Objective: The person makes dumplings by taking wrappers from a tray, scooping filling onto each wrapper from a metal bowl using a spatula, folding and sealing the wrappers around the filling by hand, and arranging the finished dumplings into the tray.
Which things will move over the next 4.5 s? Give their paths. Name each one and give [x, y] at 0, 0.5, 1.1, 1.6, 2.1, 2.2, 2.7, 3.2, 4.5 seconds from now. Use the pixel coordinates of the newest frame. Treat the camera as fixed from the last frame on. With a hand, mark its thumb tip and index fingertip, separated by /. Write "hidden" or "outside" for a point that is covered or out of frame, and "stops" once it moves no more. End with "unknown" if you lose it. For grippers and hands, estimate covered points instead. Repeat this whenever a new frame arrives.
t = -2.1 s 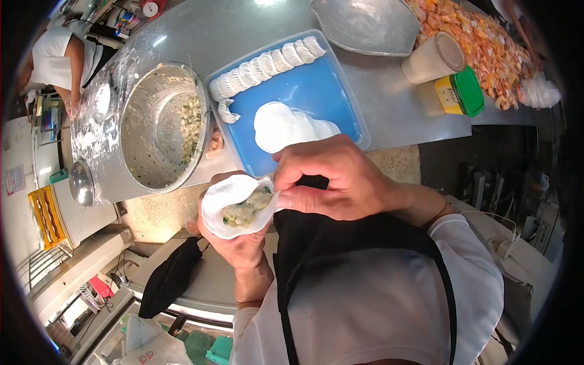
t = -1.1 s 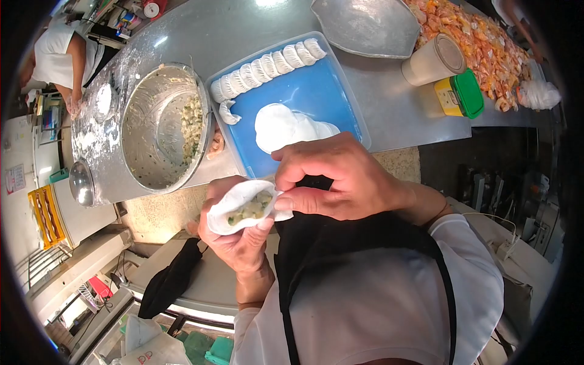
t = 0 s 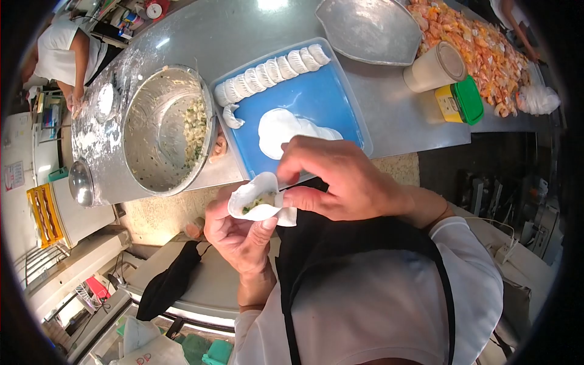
filled dumpling: [261, 200] [270, 204] [273, 210] [273, 210] [272, 213] [276, 215] [277, 221] [274, 224] [276, 177]
left hand: [272, 221]/[239, 194] [278, 220]/[249, 192] [278, 223]/[251, 194] [273, 216]/[250, 193] [272, 219]/[248, 194] [274, 221]/[252, 196] [267, 216]/[255, 196] [257, 211]/[248, 199] [268, 184]/[252, 172]
right hand: [284, 199]/[287, 183] [288, 209]/[288, 192] [285, 214]/[291, 195] [283, 212]/[282, 197] [280, 211]/[288, 195] [281, 209]/[288, 195] [277, 213]/[289, 197] [274, 209]/[288, 195] [281, 188]/[264, 161]

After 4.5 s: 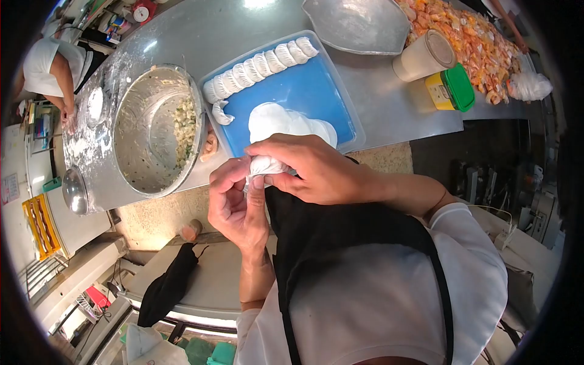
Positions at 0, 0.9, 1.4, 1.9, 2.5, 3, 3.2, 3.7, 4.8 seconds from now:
filled dumpling: [267, 167] [266, 171] [241, 112] [235, 105] stops
round white dumpling wrapper: [268, 121] [268, 121] [268, 121] [268, 121] [268, 121] [268, 121] [281, 121] [284, 127] [275, 159]
stack of white dumpling wrappers: [295, 126] [295, 126] [295, 126] [295, 126] [295, 126] [295, 126] [295, 126] [308, 135] [296, 152]
left hand: [260, 176]/[243, 165] [268, 178]/[255, 168] [241, 122]/[229, 117] [223, 116]/[224, 105] [227, 132]/[226, 124] [234, 119]/[239, 107] [263, 131]/[265, 113] [273, 126]/[264, 112] [265, 156]/[261, 137]
right hand: [274, 179]/[255, 152] [278, 184]/[262, 160] [266, 118]/[264, 100] [238, 114]/[246, 115] [237, 113]/[243, 104] [308, 115]/[308, 114] [320, 130]/[321, 120] [318, 134]/[318, 121] [272, 155]/[262, 135]

